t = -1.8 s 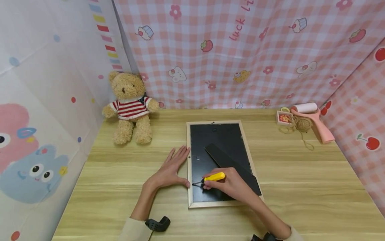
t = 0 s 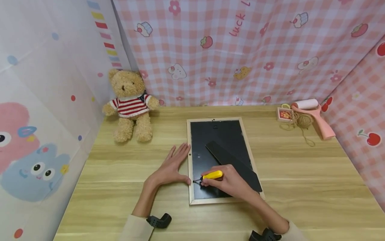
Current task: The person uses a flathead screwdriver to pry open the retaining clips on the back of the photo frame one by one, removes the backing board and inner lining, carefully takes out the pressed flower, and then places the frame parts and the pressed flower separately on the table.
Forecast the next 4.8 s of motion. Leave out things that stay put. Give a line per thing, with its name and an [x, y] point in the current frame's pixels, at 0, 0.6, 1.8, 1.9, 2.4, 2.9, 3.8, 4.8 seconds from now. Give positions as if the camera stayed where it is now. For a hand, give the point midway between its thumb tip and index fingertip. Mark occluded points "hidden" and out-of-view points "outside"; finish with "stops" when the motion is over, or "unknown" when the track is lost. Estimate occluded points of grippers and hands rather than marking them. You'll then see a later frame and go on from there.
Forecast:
yellow-handled screwdriver: [208, 177] [192, 178] [245, 121] [243, 120] [255, 120] [261, 132] [274, 170] [205, 140]
wooden photo frame: [222, 158] [222, 158] [221, 159] [221, 158] [216, 149] [215, 145] [222, 147] [221, 147]
black backing board with stand: [222, 158] [222, 158] [221, 158] [221, 158] [216, 149] [215, 145] [222, 147] [221, 148]
left hand: [191, 160] [190, 159] [193, 185] [193, 185] [177, 170] [180, 160] [183, 149] [183, 153]
right hand: [201, 176] [188, 178] [234, 119] [233, 119] [248, 124] [256, 135] [266, 167] [202, 139]

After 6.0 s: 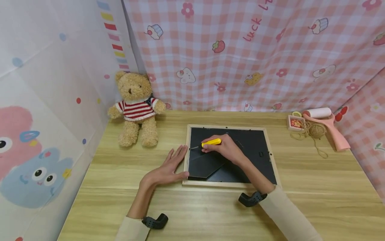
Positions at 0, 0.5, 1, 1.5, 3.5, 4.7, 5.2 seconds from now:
yellow-handled screwdriver: [206, 144] [202, 141] [192, 142] [200, 138] hidden [362, 191] [362, 191]
left hand: [188, 158] [189, 159] [189, 159] [188, 160] [189, 159] [192, 136] [185, 130]
right hand: [202, 144] [197, 143] [188, 146] [194, 142] unknown

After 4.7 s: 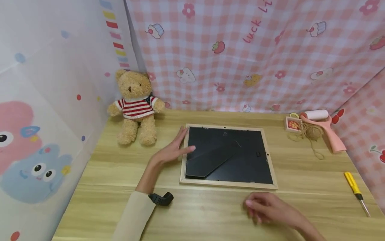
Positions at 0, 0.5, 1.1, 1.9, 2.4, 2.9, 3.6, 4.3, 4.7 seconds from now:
wooden photo frame: [227, 155] [227, 157] [223, 167] [226, 169] stops
black backing board with stand: [227, 155] [227, 157] [223, 167] [226, 169] stops
left hand: [190, 135] [184, 129] [182, 156] [191, 178] [191, 154] [195, 150] stops
right hand: [245, 201] [235, 190] [250, 181] [252, 162] [233, 152] [223, 155] stops

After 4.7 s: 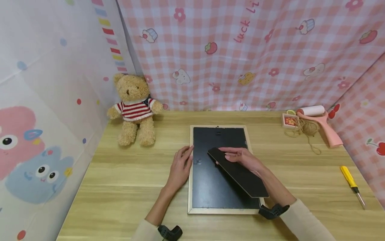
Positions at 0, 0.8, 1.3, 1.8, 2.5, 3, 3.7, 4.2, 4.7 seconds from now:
black backing board with stand: [223, 167] [222, 164] [223, 162] [227, 161] [293, 190] [306, 207] [312, 186] [312, 179] [311, 180]
left hand: [192, 149] [192, 150] [194, 152] [194, 149] [257, 167] [282, 186] [287, 173] [291, 168] [292, 169]
right hand: [220, 151] [220, 149] [240, 145] [254, 159] [319, 188] unknown

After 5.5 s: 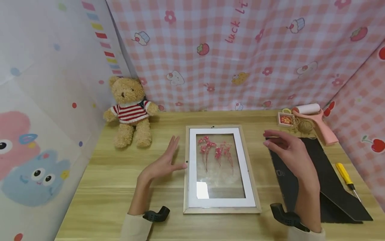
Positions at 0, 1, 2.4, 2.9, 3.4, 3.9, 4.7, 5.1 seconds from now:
pale pink pressed flower sprig: [227, 152] [226, 151] [238, 146] [257, 133] [269, 122] [267, 117] stops
left hand: [184, 148] [187, 156] unknown
right hand: [261, 137] [229, 159] [240, 155] [257, 144] [271, 129] [268, 122] [253, 126] [238, 140]

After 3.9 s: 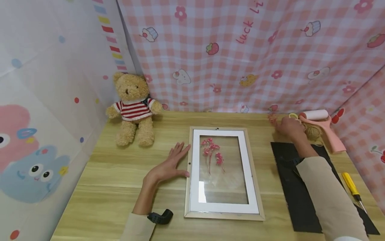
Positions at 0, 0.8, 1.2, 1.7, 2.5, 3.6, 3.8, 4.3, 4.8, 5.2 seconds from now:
small deep pink pressed flower sprig: [220, 160] [220, 160] [220, 160] [220, 160] [219, 160] [226, 149] [237, 142] [263, 126] [267, 122] [268, 123]
right hand: [274, 126] [259, 130] [244, 144] [226, 163] [221, 170] [228, 159] [237, 152] [262, 134] [267, 131] [268, 131]

